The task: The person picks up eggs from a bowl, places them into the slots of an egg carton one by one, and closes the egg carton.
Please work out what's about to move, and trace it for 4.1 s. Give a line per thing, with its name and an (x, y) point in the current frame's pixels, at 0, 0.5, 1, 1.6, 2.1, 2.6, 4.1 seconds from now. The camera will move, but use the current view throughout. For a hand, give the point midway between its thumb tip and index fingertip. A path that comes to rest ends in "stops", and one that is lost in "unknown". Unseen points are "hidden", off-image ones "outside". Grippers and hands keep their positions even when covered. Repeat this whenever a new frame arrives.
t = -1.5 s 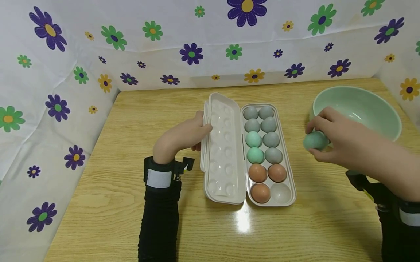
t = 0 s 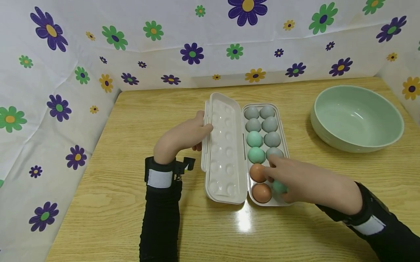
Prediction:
white plastic egg carton with hinged lid: (248, 151) (249, 150) (249, 150) (254, 149) (267, 149) (270, 149) (266, 150)
left hand: (204, 124) (204, 124) (205, 123) (215, 112) (238, 113) (264, 129) (272, 144)
right hand: (264, 184) (265, 185) (266, 187) (265, 163) (285, 133) (292, 117) unknown

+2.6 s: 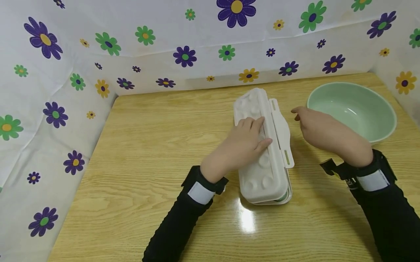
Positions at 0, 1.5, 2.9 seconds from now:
left hand: (257, 129) (265, 143) (261, 144)

